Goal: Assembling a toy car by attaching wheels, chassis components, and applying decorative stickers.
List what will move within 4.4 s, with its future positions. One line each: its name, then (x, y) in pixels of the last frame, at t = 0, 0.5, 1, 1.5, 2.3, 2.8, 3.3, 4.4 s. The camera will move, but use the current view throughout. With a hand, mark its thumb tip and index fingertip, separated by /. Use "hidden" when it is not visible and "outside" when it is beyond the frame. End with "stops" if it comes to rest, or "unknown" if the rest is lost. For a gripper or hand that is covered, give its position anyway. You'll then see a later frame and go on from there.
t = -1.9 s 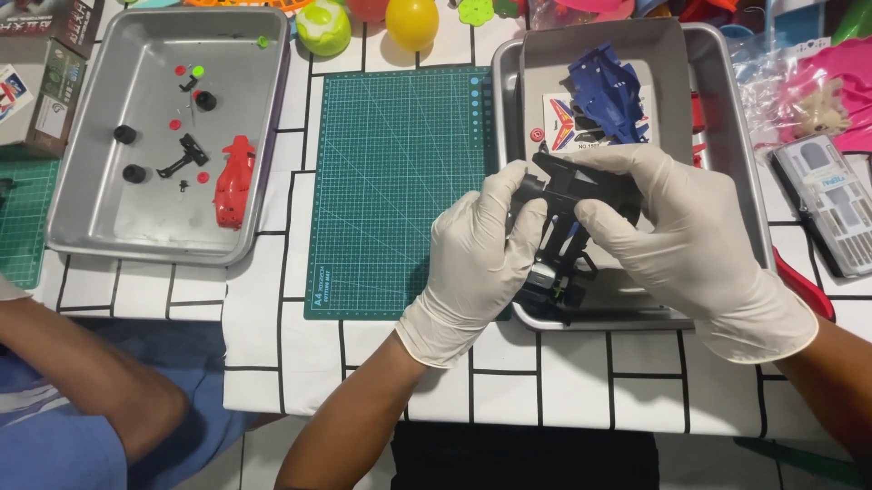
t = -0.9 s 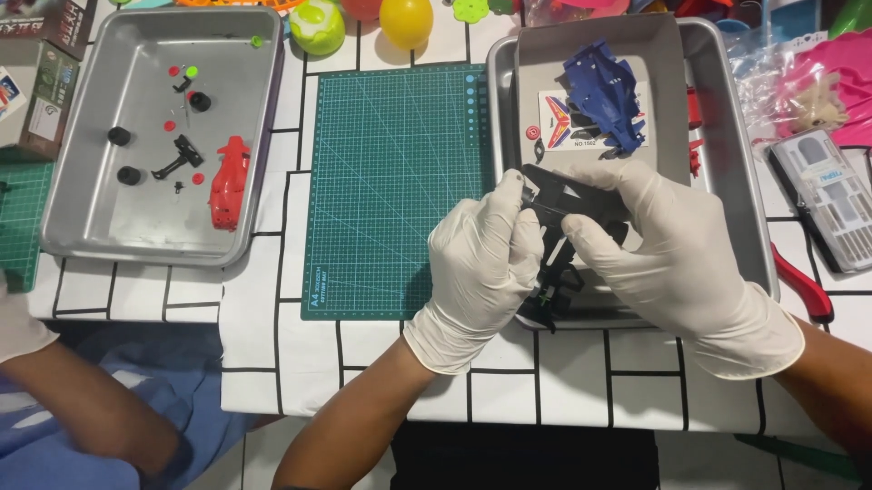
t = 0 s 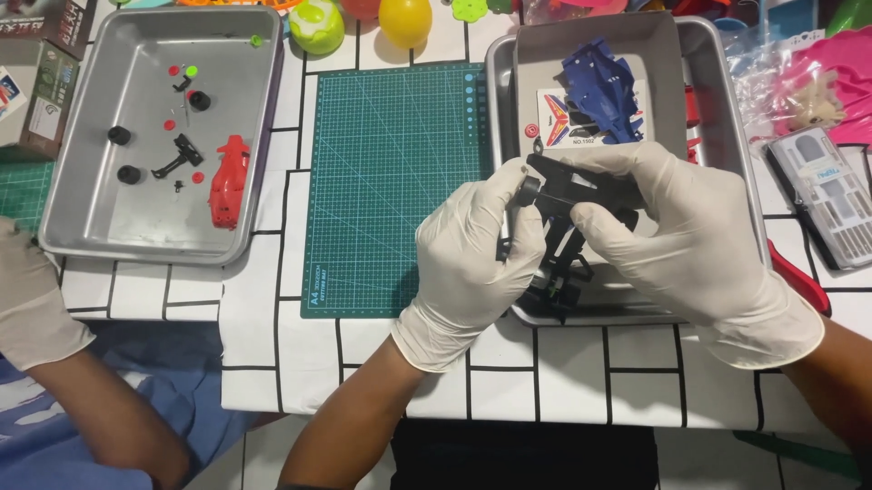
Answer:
black toy car chassis: (564, 231) (562, 240) (576, 227) (579, 215) (567, 219) (568, 220) (513, 178) (516, 176)
left hand: (519, 201)/(521, 164) (527, 206)/(514, 173) (541, 209)/(515, 164) (552, 224)/(546, 155) (555, 222)/(533, 147) (559, 232)/(538, 138) (498, 182)/(449, 128) (496, 182)/(470, 128)
right hand: (582, 203)/(576, 152) (573, 214)/(566, 160) (584, 199)/(582, 148) (595, 180)/(580, 138) (586, 189)/(588, 139) (582, 194)/(587, 142) (619, 171)/(612, 143) (613, 152)/(648, 125)

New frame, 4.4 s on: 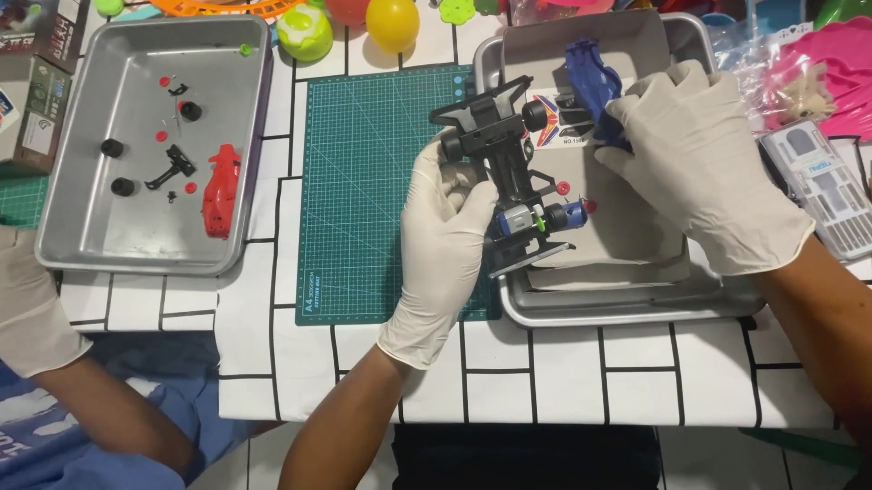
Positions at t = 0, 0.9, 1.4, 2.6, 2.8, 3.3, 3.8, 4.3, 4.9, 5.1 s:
black toy car chassis: (507, 177) (486, 163) (512, 173) (550, 193) (550, 194) (545, 187) (544, 182) (542, 179) (552, 181) (551, 181)
left hand: (488, 184)/(460, 130) (464, 180)/(420, 120) (489, 190)/(469, 148) (528, 215)/(525, 179) (528, 215)/(527, 178) (524, 211)/(523, 177) (522, 206)/(520, 173) (517, 204)/(511, 171) (524, 212)/(515, 178) (521, 213)/(515, 178)
right hand: (606, 150)/(640, 121) (653, 152)/(610, 142) (615, 138)/(614, 126) (575, 185)/(570, 173) (576, 179)/(572, 165) (566, 199)/(568, 169) (567, 184)/(570, 167) (580, 165)/(592, 142) (579, 169)/(577, 116) (574, 172)/(573, 116)

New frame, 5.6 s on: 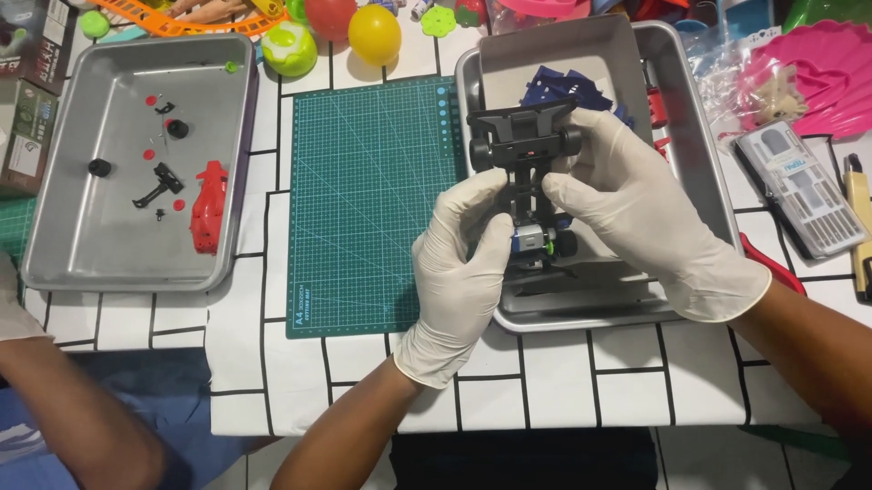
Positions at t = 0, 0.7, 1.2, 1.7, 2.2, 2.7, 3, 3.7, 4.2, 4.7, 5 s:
black toy car chassis: (527, 191) (525, 195) (524, 195) (473, 185) (475, 188) (472, 186) (494, 200) (496, 201) (489, 199) (469, 181) (491, 194)
blue car body shell: (570, 91) (570, 91) (570, 91) (570, 91) (559, 105) (586, 153) (580, 172) (570, 142) (584, 136) (587, 140) (577, 159)
colorful sticker sheet: hidden hidden hidden (546, 135) (546, 135) (563, 119) stops
left hand: (505, 219)/(498, 177) (507, 210)/(489, 187) (505, 212)/(481, 185) (471, 188)/(469, 158) (472, 189)/(467, 164) (468, 190)/(464, 166) (490, 204)/(490, 168) (487, 205)/(485, 168) (484, 206)/(487, 169) (464, 186)/(465, 156) (485, 196)/(476, 163)
right hand: (546, 180)/(547, 124) (545, 186)/(548, 125) (539, 189)/(542, 141) (612, 112)/(609, 73) (602, 130)/(594, 120) (623, 102)/(605, 67) (606, 120)/(589, 79) (577, 163)/(568, 121) (584, 159)/(581, 110) (582, 138)/(596, 146) (604, 134)/(578, 155)

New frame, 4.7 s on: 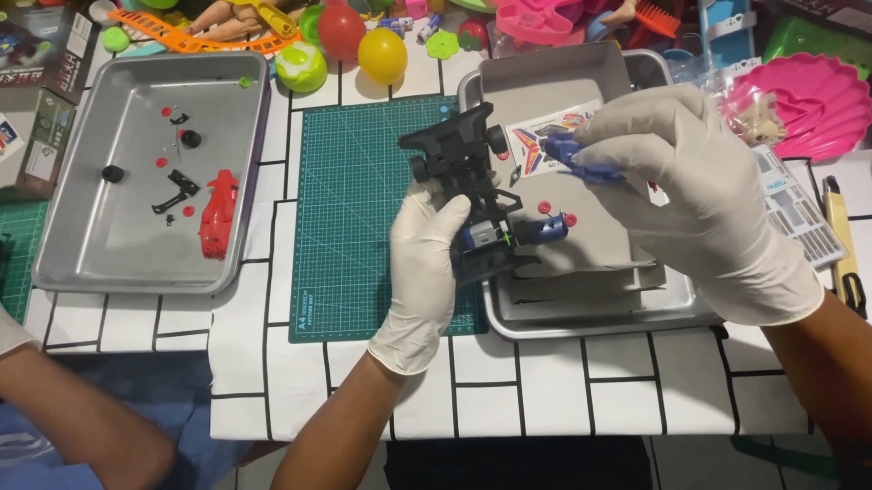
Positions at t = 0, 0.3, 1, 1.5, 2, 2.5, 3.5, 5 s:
black toy car chassis: (470, 193) (490, 206) (498, 216) (484, 215) (489, 220) (490, 208) (493, 201) (485, 204)
blue car body shell: (579, 155) (569, 171) (567, 175) (534, 191) (541, 187) (561, 202) (528, 198) (499, 203)
left hand: (465, 198)/(466, 170) (484, 208)/(476, 177) (480, 218)/(470, 204) (509, 220)/(503, 186) (515, 222)/(513, 205) (515, 225)/(513, 166) (517, 225)/(516, 212) (481, 212)/(449, 144)
right hand: (576, 155)/(588, 162) (596, 151)/(572, 170) (565, 178)/(575, 171) (577, 165)/(566, 198) (587, 174)/(561, 190) (571, 209)/(557, 190) (538, 237)/(537, 153) (529, 244)/(521, 167)

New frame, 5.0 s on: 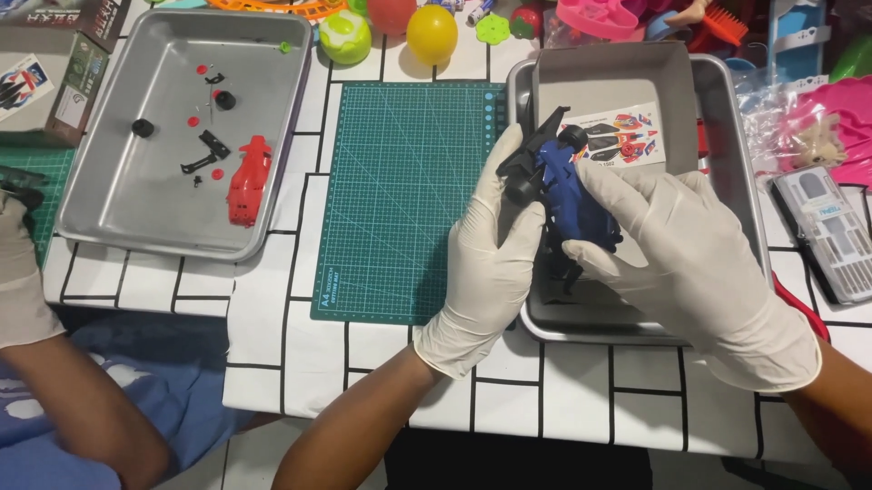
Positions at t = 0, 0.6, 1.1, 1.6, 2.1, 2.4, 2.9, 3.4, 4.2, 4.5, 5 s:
black toy car chassis: (542, 197) (533, 198) (540, 206) (526, 202) (533, 193) (539, 188) (487, 158) (493, 163) (512, 129) outside outside
blue car body shell: (575, 197) (568, 197) (560, 200) (537, 193) (539, 185) (543, 178) (492, 150) (499, 154) (512, 112) outside outside
small black locking clip: hidden hidden hidden hidden hidden hidden (570, 174) (566, 181) (662, 162) (829, 85) outside
left hand: (538, 206)/(513, 131) (538, 210)/(516, 133) (553, 213)/(517, 140) (525, 187)/(503, 151) (553, 207)/(531, 149) (564, 212)/(551, 164) (514, 180)/(496, 143) (519, 181)/(501, 143) (571, 120)/(523, 102) outside outside
right hand: (575, 244)/(582, 163) (564, 243)/(578, 167) (558, 271)/(577, 169) (587, 238)/(573, 184) (578, 243)/(574, 191) (573, 242)/(575, 186) (642, 157)/(642, 147) (582, 195)/(564, 189) (665, 141)/(673, 134) (825, 27)/(837, 57) outside

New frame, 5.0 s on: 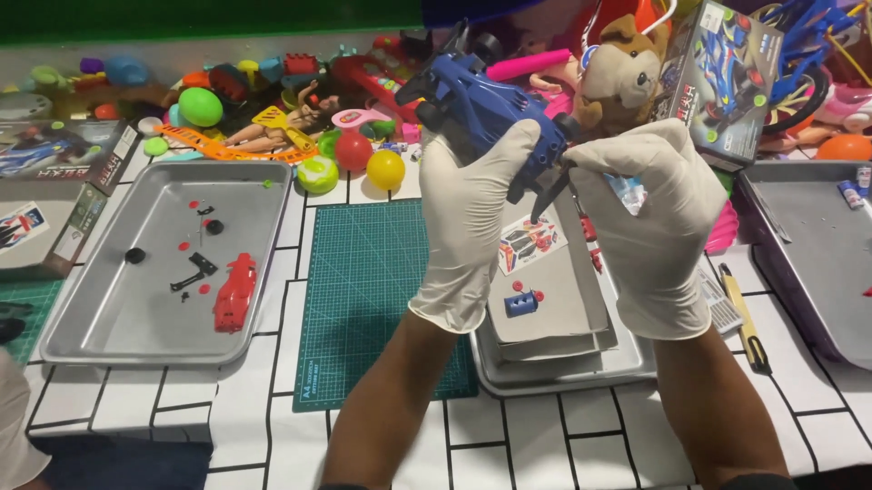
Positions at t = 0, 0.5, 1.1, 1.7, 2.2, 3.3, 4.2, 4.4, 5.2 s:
black toy car chassis: (496, 122) (492, 124) (492, 135) (491, 134) (492, 137) (491, 140) (488, 137) (487, 135) (473, 132)
blue car body shell: (499, 112) (494, 113) (493, 121) (495, 124) (493, 126) (495, 130) (490, 127) (489, 125) (471, 120)
left hand: (531, 123)/(504, 113) (531, 125)/(501, 117) (536, 126)/(496, 99) (543, 136)/(505, 113) (537, 135)/(510, 117) (539, 138)/(520, 123) (533, 132)/(514, 116) (531, 134)/(512, 120) (494, 123)/(469, 108)
right hand: (578, 145)/(585, 156) (566, 142)/(575, 152) (576, 140)/(575, 153) (568, 154)/(576, 160) (565, 151)/(570, 166) (585, 153)/(586, 149) (545, 149)/(562, 145) (544, 151)/(560, 145) (598, 160)/(637, 160)

